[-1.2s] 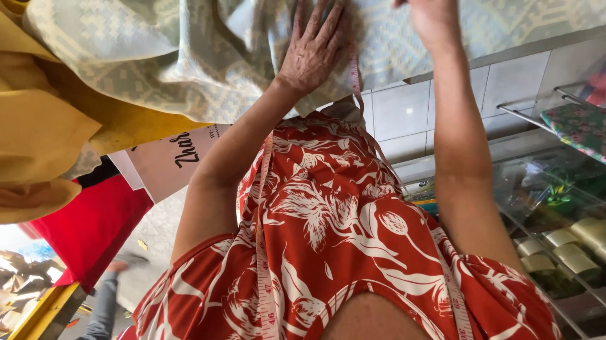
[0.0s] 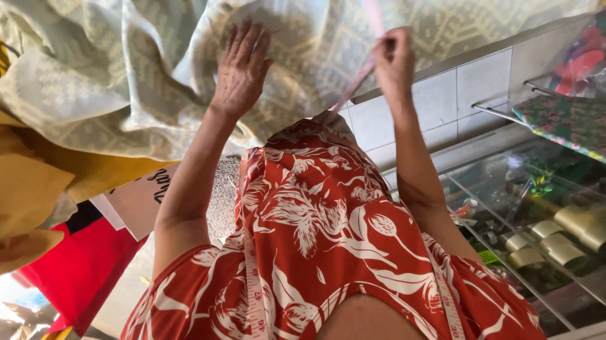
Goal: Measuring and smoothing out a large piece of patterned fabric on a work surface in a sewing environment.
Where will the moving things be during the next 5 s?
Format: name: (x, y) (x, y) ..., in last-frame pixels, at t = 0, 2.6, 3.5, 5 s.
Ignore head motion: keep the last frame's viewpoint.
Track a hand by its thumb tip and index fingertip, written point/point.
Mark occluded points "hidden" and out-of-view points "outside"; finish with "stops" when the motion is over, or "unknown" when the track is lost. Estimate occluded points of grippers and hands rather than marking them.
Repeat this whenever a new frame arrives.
pale blue patterned fabric: (256, 61) (294, 69) (249, 66) (243, 72)
pink measuring tape: (358, 83) (408, 142) hidden (388, 123)
right hand: (378, 44)/(381, 38) (471, 20)/outside unknown

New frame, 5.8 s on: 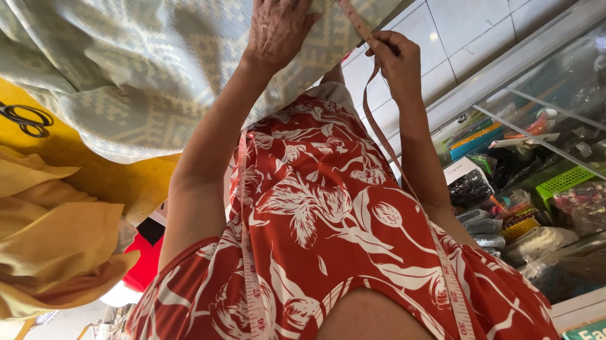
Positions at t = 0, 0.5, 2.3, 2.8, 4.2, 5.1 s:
pale blue patterned fabric: (180, 66) (180, 66) (180, 66) (180, 66) (271, 16) (276, 28)
pink measuring tape: (372, 77) (370, 76) (351, 53) (348, 59) (415, 81) (441, 75)

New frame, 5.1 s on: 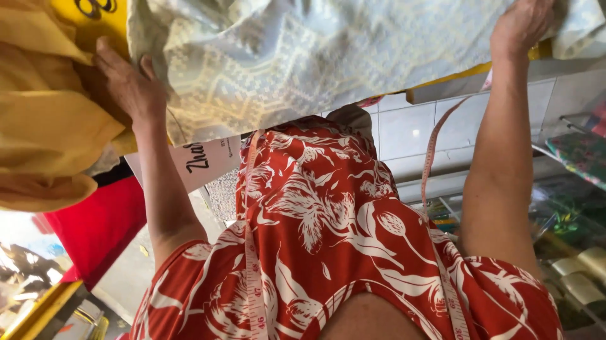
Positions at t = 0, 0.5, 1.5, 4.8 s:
pale blue patterned fabric: (312, 57) (290, 59) (222, 64) (222, 64)
pink measuring tape: (439, 127) (406, 106) (379, 90) (380, 77)
right hand: outside (489, 4)/outside (381, 23)/(380, 35) unknown

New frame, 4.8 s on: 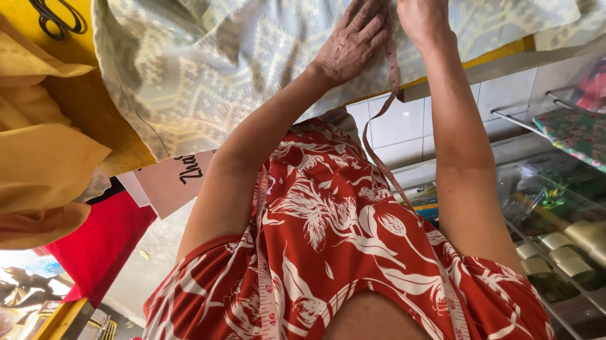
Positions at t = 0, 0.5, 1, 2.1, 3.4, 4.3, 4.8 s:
pink measuring tape: (390, 97) (391, 96) (393, 99) (355, 106) (354, 113) (351, 102) (351, 102)
left hand: (373, 39)/(389, 24) (376, 37)/(389, 23) (378, 36)/(390, 21) (341, 62)/(355, 42) (340, 60)/(342, 41) stops

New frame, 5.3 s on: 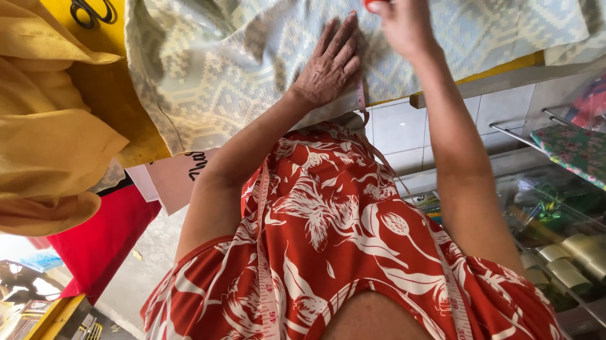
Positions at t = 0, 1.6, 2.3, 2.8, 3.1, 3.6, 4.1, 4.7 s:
pale blue patterned fabric: (284, 57) (347, 47) (388, 52) (362, 46) (356, 42) (364, 7) outside outside
pink measuring tape: (363, 104) (435, 126) (426, 140) (415, 119) (415, 115) (416, 119) (380, 84) (432, 101)
left hand: (360, 67)/(354, 54) (407, 41)/(423, 3) (372, 3)/outside (353, 9)/outside (390, 74)/(396, 24) (388, 43)/(390, 22) outside (404, 54)/(427, 5)

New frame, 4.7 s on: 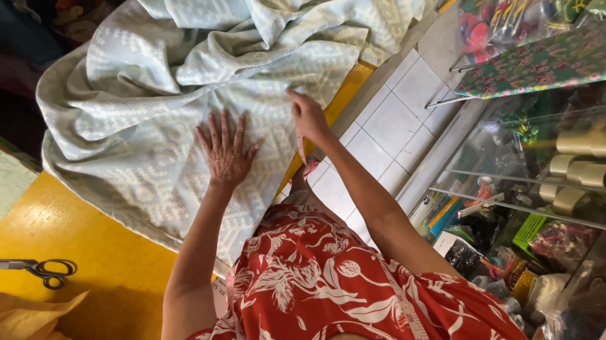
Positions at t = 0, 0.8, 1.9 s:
pale blue patterned fabric: (208, 99) (199, 109) (199, 109)
right hand: (292, 108)/(284, 95) (295, 116)/(299, 116) (268, 127)/(271, 133)

